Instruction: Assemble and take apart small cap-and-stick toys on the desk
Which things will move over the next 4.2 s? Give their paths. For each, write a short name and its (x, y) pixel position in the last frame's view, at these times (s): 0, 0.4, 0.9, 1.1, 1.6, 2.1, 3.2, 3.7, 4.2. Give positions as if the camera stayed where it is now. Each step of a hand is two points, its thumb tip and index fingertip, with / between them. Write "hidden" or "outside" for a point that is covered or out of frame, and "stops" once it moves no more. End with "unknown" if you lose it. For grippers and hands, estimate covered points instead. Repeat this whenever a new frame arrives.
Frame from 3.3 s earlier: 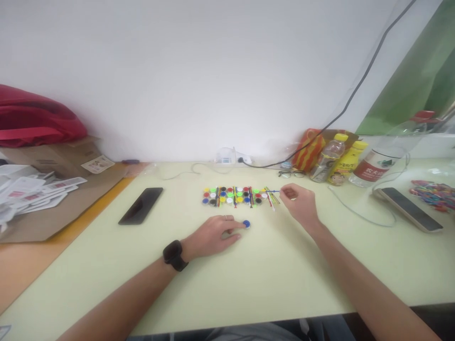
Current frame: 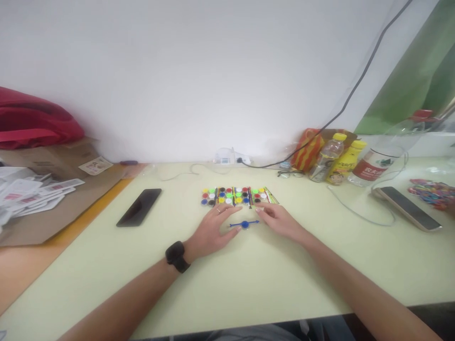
white plastic stick: (270, 202) (270, 202) (270, 202) (270, 203) (270, 203) (271, 203) (264, 202) (263, 201) (265, 212)
left hand: (238, 228)/(243, 209) (231, 217)/(236, 207) (228, 215)/(217, 227) (231, 220)/(219, 229) (233, 224)/(222, 233) (233, 222)/(222, 232) stops
right hand: (255, 210)/(259, 222) (265, 197)/(280, 217) (275, 201)/(279, 207) (271, 206)/(275, 210) (273, 204)/(272, 203) (275, 204)/(272, 205) (271, 200)/(273, 204) (266, 202)/(262, 202) (261, 212)/(257, 209)

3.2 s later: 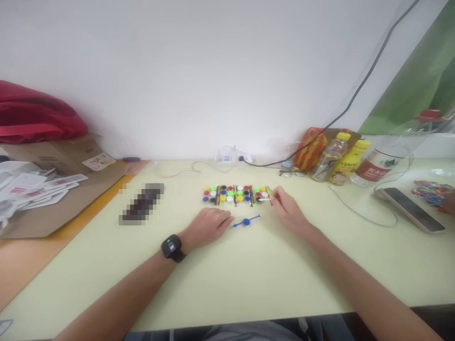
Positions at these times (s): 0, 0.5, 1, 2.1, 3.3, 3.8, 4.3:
blue plastic stick: (247, 221) (247, 221) (247, 221) (292, 189) (306, 195) stops
white plastic stick: (265, 200) (265, 199) (267, 210) (299, 191) (279, 195) (274, 195) (273, 195)
right hand: (273, 198)/(274, 202) (268, 200)/(263, 200) (262, 211)/(259, 207) (296, 191)/(294, 190) (275, 198)/(272, 189) (277, 198)/(274, 199) (278, 199)/(275, 199)

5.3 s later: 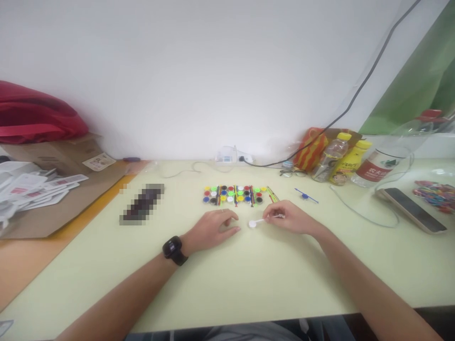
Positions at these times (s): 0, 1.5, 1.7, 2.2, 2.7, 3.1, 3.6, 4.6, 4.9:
white plastic stick: (262, 220) (245, 223) (245, 224) stops
left hand: (238, 229)/(237, 223) (238, 226)/(249, 229) (240, 230)/(248, 230) (244, 237)/(248, 231) (235, 216)/(239, 208) (234, 214)/(239, 208) (234, 215)/(238, 211) stops
right hand: (267, 220)/(265, 224) (246, 229)/(251, 224) (246, 227)/(251, 224) (249, 225)/(250, 227) (264, 197)/(282, 222) (255, 214)/(262, 222) (280, 214)/(287, 218) (278, 205)/(278, 209) (279, 208)/(275, 207)

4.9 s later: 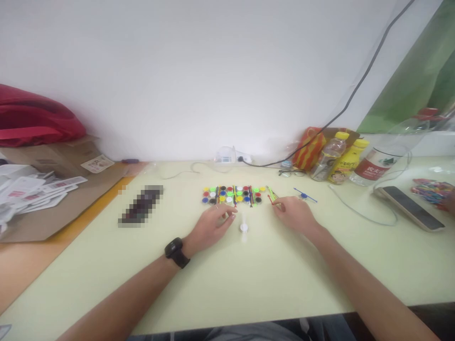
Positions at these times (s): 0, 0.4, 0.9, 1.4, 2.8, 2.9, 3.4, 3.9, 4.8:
left hand: (233, 216)/(237, 215) (234, 216)/(237, 215) (234, 217)/(238, 217) (235, 217)/(238, 217) (237, 224)/(238, 226) stops
right hand: (279, 208)/(274, 207) (275, 208)/(271, 201) (271, 208)/(266, 204) (251, 230)/(244, 232) (289, 199)/(288, 197) (282, 202)/(279, 199) (275, 206)/(269, 200) (274, 208)/(270, 209) (280, 199)/(273, 201)

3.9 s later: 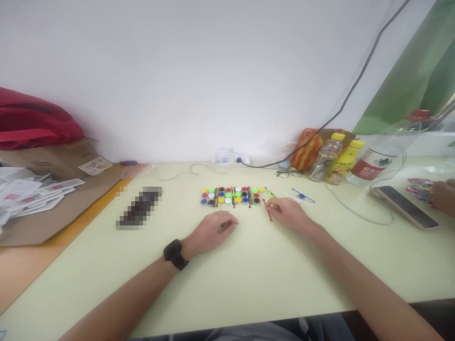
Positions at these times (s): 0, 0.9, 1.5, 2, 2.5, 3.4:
red plastic stick: (267, 209) (266, 192) (267, 196) (269, 196) stops
left hand: (235, 225)/(237, 228) (235, 225)/(237, 229) (235, 225)/(237, 229) (235, 226)/(237, 229) (235, 225)/(237, 229) (131, 202)/(129, 192)
right hand: (272, 209)/(268, 210) (278, 200)/(271, 201) (278, 202)/(267, 203) (280, 201)/(271, 203) (282, 200)/(275, 204) (283, 200)/(277, 205)

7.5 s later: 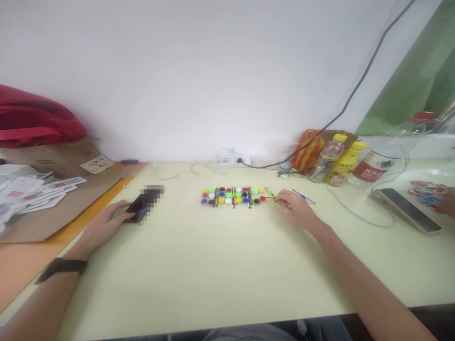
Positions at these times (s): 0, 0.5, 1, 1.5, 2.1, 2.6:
red plastic stick: (269, 198) (270, 197) (270, 197) (269, 198) (274, 198) (253, 219)
red round cap: (262, 199) (262, 199) (262, 199) (262, 199) (266, 201) (244, 224)
left hand: (133, 210)/(131, 203) (126, 208)/(130, 207) (140, 208)/(141, 197) (160, 209)/(158, 204) (239, 233)/(238, 236) (244, 234)/(244, 217)
right hand: (283, 202)/(276, 206) (283, 202)/(275, 206) (283, 203)/(275, 206) (282, 202)/(275, 206) (286, 201)/(280, 207) (271, 218)/(262, 225)

